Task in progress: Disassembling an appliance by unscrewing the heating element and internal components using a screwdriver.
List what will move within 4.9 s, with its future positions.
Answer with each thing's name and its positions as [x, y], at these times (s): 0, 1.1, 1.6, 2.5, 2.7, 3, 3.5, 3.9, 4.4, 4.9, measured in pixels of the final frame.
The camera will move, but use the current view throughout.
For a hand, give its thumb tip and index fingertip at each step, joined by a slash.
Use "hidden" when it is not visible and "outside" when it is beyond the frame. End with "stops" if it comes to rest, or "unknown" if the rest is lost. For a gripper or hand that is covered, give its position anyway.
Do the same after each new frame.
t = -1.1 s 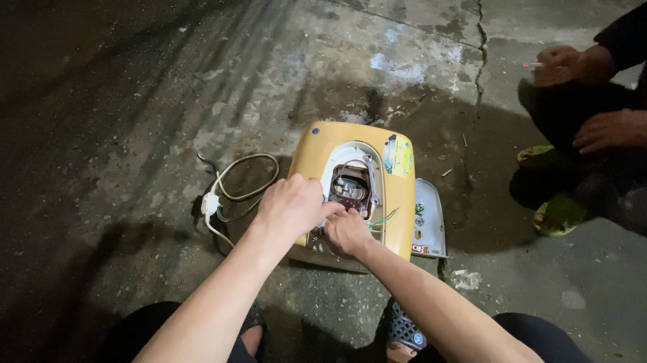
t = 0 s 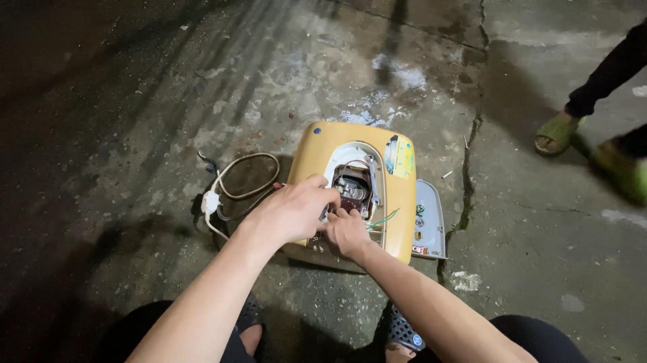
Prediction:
blue and gray screwdriver: [326, 212] [324, 204] [325, 200] [327, 210] [329, 205] [327, 203] [334, 202] [327, 193] [327, 193] [331, 200]
left hand: [320, 225]/[331, 202] [330, 212]/[315, 200] [331, 212]/[324, 190] [312, 215]/[335, 198] [316, 210]/[331, 196] [338, 202]/[314, 195] [337, 207]/[352, 187] [347, 204]/[323, 187] [335, 207]/[330, 188] [326, 217]/[331, 190]

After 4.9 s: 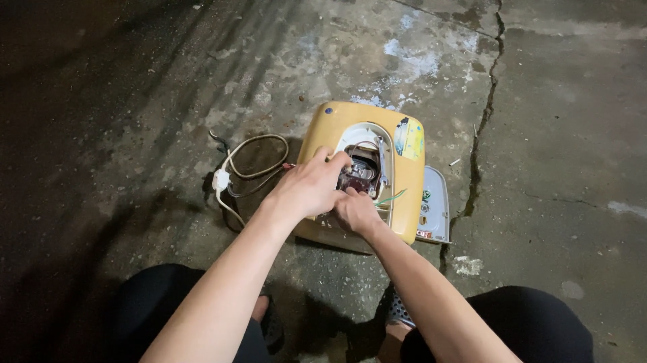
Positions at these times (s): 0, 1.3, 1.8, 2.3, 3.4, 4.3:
blue and gray screwdriver: [340, 177] [329, 197] [332, 191] hidden [319, 165] [314, 131]
left hand: [334, 194]/[340, 168] [347, 173]/[319, 170] [328, 194]/[336, 180] [352, 183]/[335, 171] [323, 143]/[306, 146] [287, 105]/[293, 120]
right hand: [342, 203]/[340, 203] [339, 204]/[340, 202] [338, 203]/[338, 200] [344, 200]/[345, 204] [339, 197]/[341, 193] [366, 162]/[364, 150]

